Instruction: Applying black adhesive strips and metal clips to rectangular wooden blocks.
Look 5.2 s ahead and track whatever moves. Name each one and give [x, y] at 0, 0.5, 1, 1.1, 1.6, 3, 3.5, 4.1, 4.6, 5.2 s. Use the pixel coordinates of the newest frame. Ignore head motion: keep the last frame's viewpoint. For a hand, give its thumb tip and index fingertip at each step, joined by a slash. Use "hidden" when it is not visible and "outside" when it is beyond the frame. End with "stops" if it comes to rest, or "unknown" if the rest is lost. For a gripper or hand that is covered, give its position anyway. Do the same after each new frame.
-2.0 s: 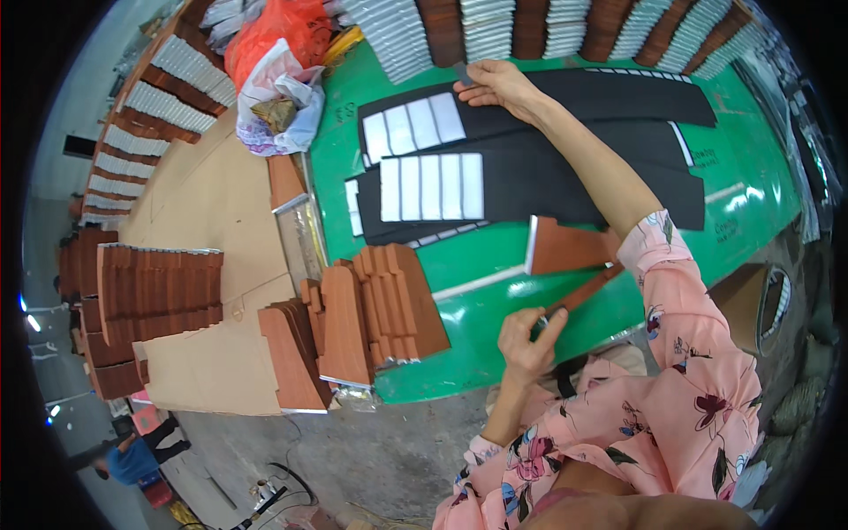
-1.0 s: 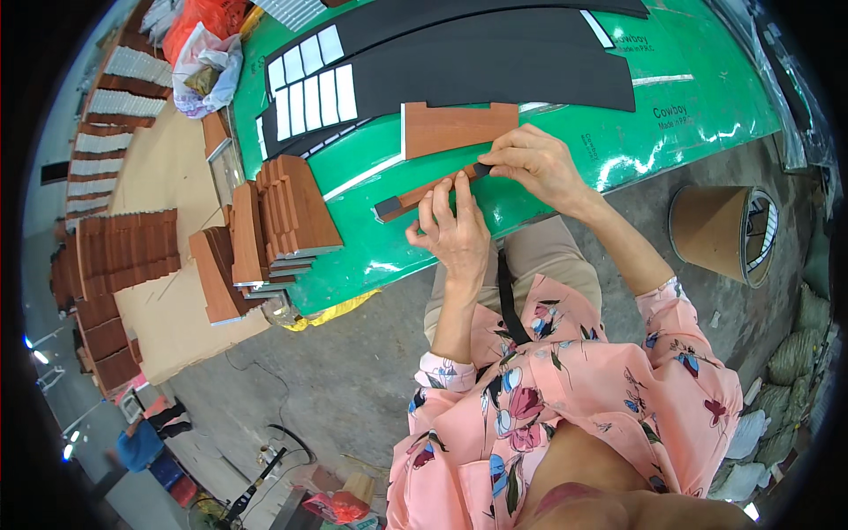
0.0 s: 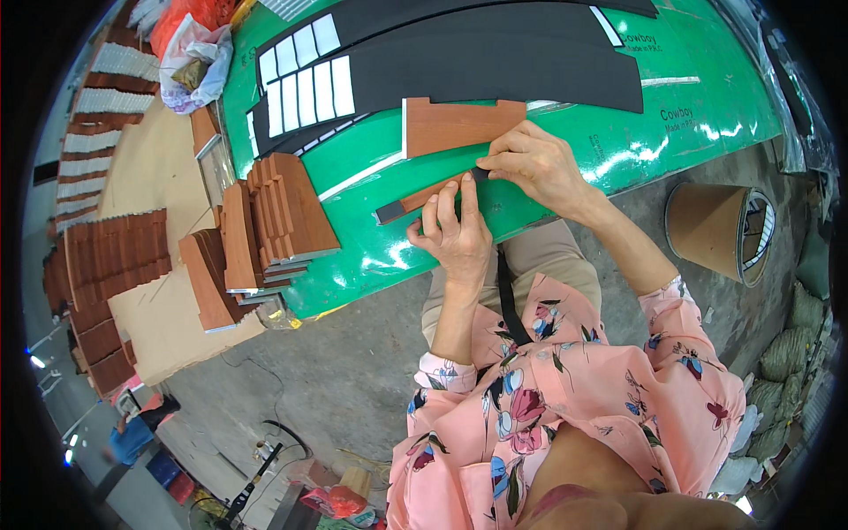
notched brown wooden block: [431, 193] [434, 189] [432, 191] [433, 191] [433, 190] [427, 180] [424, 179] [430, 180] [426, 182] [451, 135]
small black adhesive pad: [480, 172] [482, 167] [482, 169] [483, 167] [485, 166] [479, 152] [474, 152] [484, 159] [482, 175] [506, 117]
left hand: [470, 200]/[469, 181] [464, 198]/[463, 175] [460, 200]/[471, 174] [460, 200]/[471, 173] [460, 199]/[471, 173] [457, 191]/[464, 162] [452, 190]/[460, 159] [465, 201]/[463, 169] [385, 242]/[373, 219] [264, 256]/[222, 246]
right hand: [495, 177]/[487, 163] [512, 171]/[500, 141] [498, 172]/[498, 157] [499, 171]/[500, 157] [499, 168]/[499, 153] [490, 164]/[487, 144] [490, 160]/[485, 145] [497, 165]/[491, 145] [497, 178]/[494, 169] [513, 136]/[515, 117]

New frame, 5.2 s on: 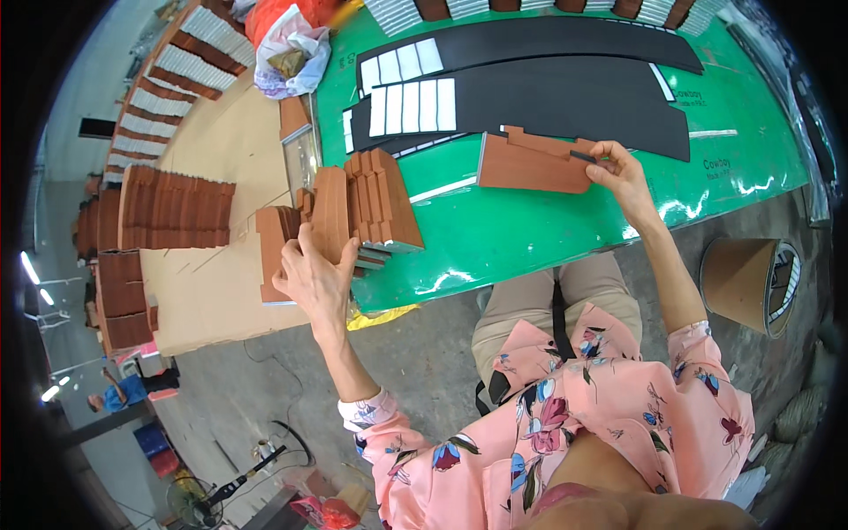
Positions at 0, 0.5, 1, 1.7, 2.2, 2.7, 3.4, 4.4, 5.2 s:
notched brown wooden block: [330, 212] [463, 231] [539, 217] [559, 218] [559, 220] [559, 217] [557, 217] [542, 208] [538, 212]
small black adhesive pad: hidden hidden hidden hidden hidden hidden [460, 99] [530, 223] [513, 226]
left hand: [346, 243]/[306, 224] [450, 259]/[427, 252] [519, 236]/[504, 221] [522, 248]/[518, 227] [521, 252]/[518, 230] [522, 251]/[519, 229] [521, 250]/[514, 227] [512, 234]/[500, 218] [515, 235]/[503, 220]
right hand: [586, 173]/[589, 157] [556, 204]/[553, 174] [535, 164]/[526, 151] [478, 116]/[460, 109] [487, 126]/[460, 110] [482, 128]/[454, 104] [471, 129]/[459, 104] [537, 232]/[521, 193] [524, 233]/[505, 200]

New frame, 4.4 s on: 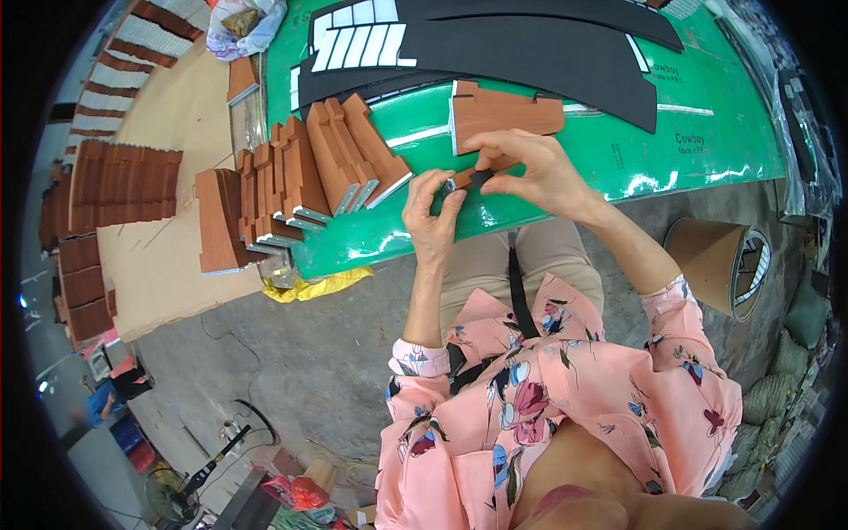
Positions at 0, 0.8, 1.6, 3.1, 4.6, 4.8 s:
notched brown wooden block: [496, 164] [491, 168] [495, 168] [510, 174] [509, 178] [511, 181]
small black adhesive pad: [481, 178] [461, 181] [467, 179] [476, 201] stops
left hand: [461, 192]/[448, 174] [465, 193]/[452, 176] [466, 190]/[452, 174] [477, 207]/[478, 195] [476, 213]/[478, 199] [476, 215]/[478, 200]
right hand: [489, 188]/[471, 144] [474, 189]/[453, 152] [479, 186]/[462, 150] [424, 16]/[401, 15] [436, 28]/[423, 15] [434, 24]/[430, 8]

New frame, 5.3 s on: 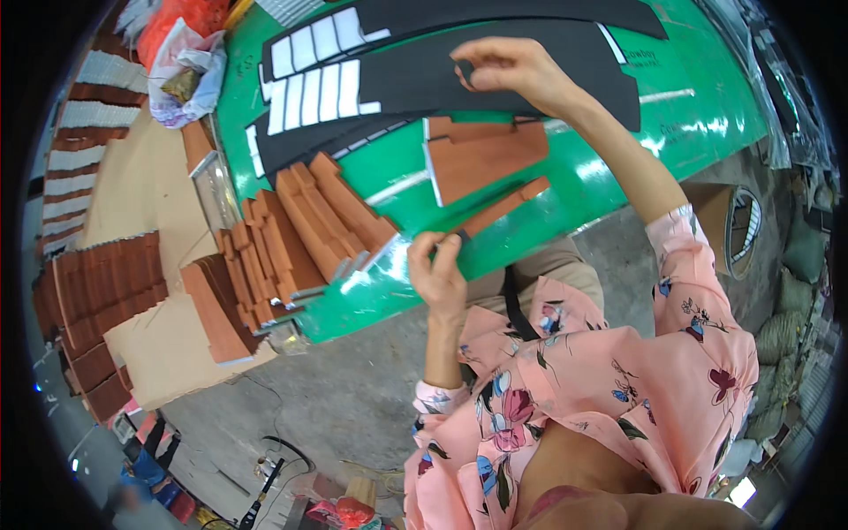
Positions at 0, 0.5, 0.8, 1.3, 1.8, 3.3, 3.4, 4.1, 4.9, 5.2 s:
notched brown wooden block: [501, 209] [487, 230] [482, 233] [481, 233] [483, 234] [473, 228] stops
small black adhesive pad: [458, 236] [440, 250] [436, 249] [436, 250] hidden [430, 243] stops
small black adhesive pad: [465, 70] [551, 212] [541, 217] [538, 218] [536, 218] [530, 211] stops
left hand: [448, 245]/[451, 235] [514, 251]/[517, 235] [508, 237]/[513, 223] [510, 237]/[514, 226] unknown
right hand: [472, 82]/[450, 52] [554, 221]/[550, 199] [544, 226]/[539, 203] [541, 226]/[537, 204] [539, 226]/[535, 204] [546, 218]/[541, 200] [546, 218]/[540, 200] [546, 224]/[546, 193] [547, 234]/[540, 206] [555, 227]/[540, 208]

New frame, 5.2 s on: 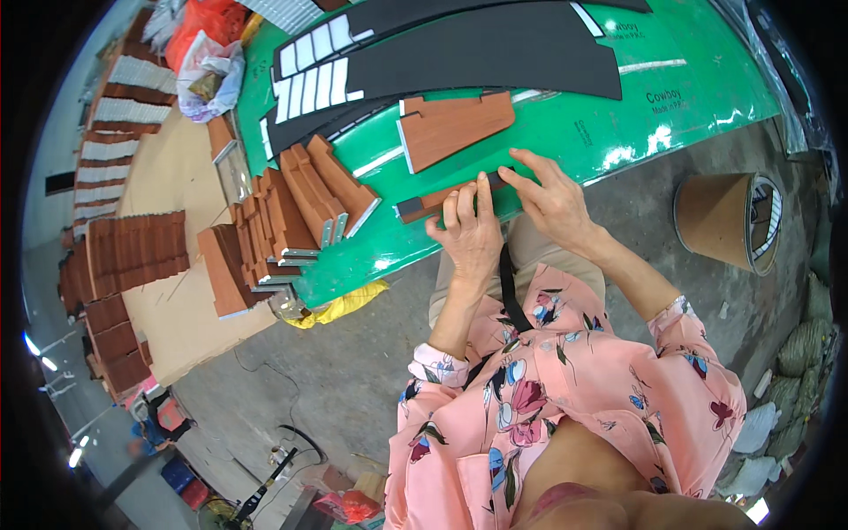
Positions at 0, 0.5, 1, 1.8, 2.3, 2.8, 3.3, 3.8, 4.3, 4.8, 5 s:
notched brown wooden block: [450, 197] [458, 187] [446, 128] [430, 134] stops
notched brown wooden block: [344, 184] [344, 184] [341, 176] [430, 216] [470, 182] [485, 176] [487, 176] [452, 182] [455, 188] stops
small black adhesive pad: [409, 207] [407, 178] hidden hidden hidden hidden hidden hidden hidden hidden hidden
small black adhesive pad: [497, 180] [505, 159] [482, 87] hidden hidden hidden hidden hidden hidden hidden hidden
small black adhesive pad: hidden hidden hidden hidden hidden [368, 79] [371, 67] [457, 169] [431, 198] stops
left hand: [480, 208]/[482, 179] [467, 223]/[466, 197] [382, 212]/[364, 194] [417, 269]/[399, 249] [452, 204]/[437, 188] [456, 208]/[443, 191] [461, 207]/[447, 190] [442, 202]/[424, 188] [442, 203]/[427, 193] unknown
right hand: [530, 193]/[508, 171] [512, 164]/[500, 150] [487, 91]/[481, 89] [492, 182]/[475, 166] [459, 144]/[450, 130] [374, 88]/[374, 74] [376, 62]/[378, 63] [463, 171]/[452, 162] [451, 201]/[439, 186] stops

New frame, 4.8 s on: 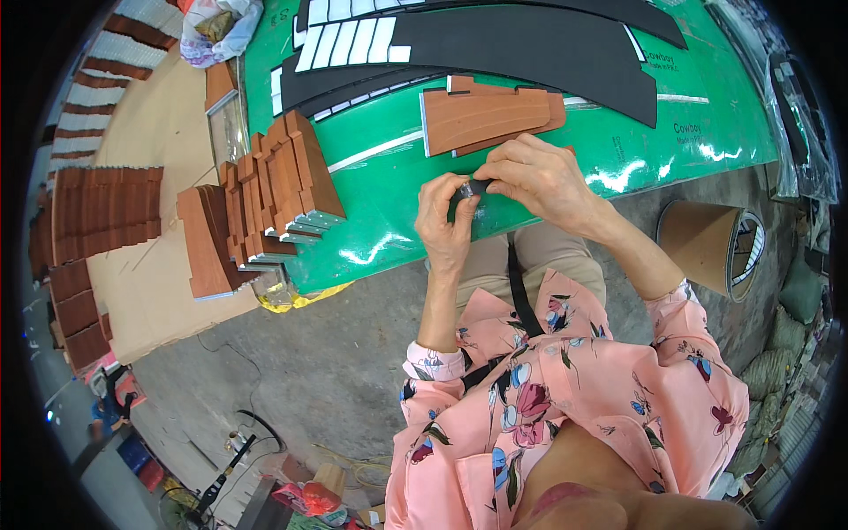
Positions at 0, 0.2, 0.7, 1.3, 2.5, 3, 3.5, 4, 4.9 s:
notched brown wooden block: [494, 181] [493, 182] [505, 174] [500, 174] [523, 178] [492, 177] [481, 184] stops
small black adhesive pad: [474, 187] [471, 188] [480, 181] [468, 187] [489, 199] [441, 185] [430, 192] stops
small black adhesive pad: hidden hidden hidden hidden outside [557, 131] [543, 173] [533, 175] [530, 173]
right hand: [494, 193]/[487, 175] [493, 194]/[486, 176] [500, 185]/[490, 159] [511, 155]/[495, 145] outside [563, 138]/[548, 123] [551, 182]/[551, 165] [547, 185]/[544, 167] [549, 181]/[543, 154]

